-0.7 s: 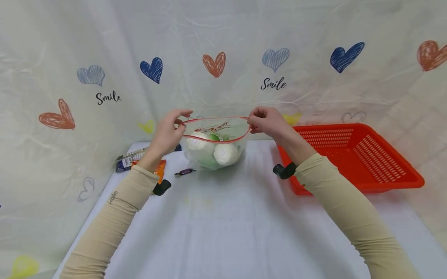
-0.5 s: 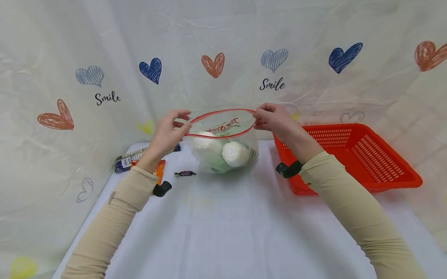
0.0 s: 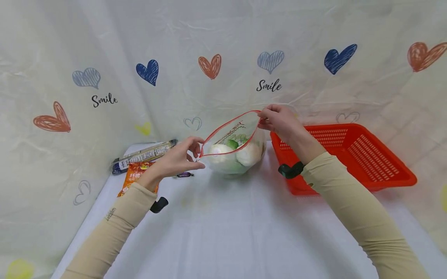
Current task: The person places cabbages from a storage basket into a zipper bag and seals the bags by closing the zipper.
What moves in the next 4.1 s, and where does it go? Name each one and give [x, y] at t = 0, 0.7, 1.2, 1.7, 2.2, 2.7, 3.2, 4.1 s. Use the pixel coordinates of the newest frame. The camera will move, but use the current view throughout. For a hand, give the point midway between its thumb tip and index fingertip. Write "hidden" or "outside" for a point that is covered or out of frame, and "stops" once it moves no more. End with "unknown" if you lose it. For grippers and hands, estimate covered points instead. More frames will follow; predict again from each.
clear red-zipper bag of cabbages: [234, 149] [231, 145] [237, 148] [237, 129] [237, 165] [237, 165] [239, 163] [231, 166]
left hand: [209, 152] [197, 120] [200, 119] [201, 130] [206, 185] [215, 180] [214, 180] [191, 187]
right hand: [266, 113] [277, 111] [282, 111] unknown

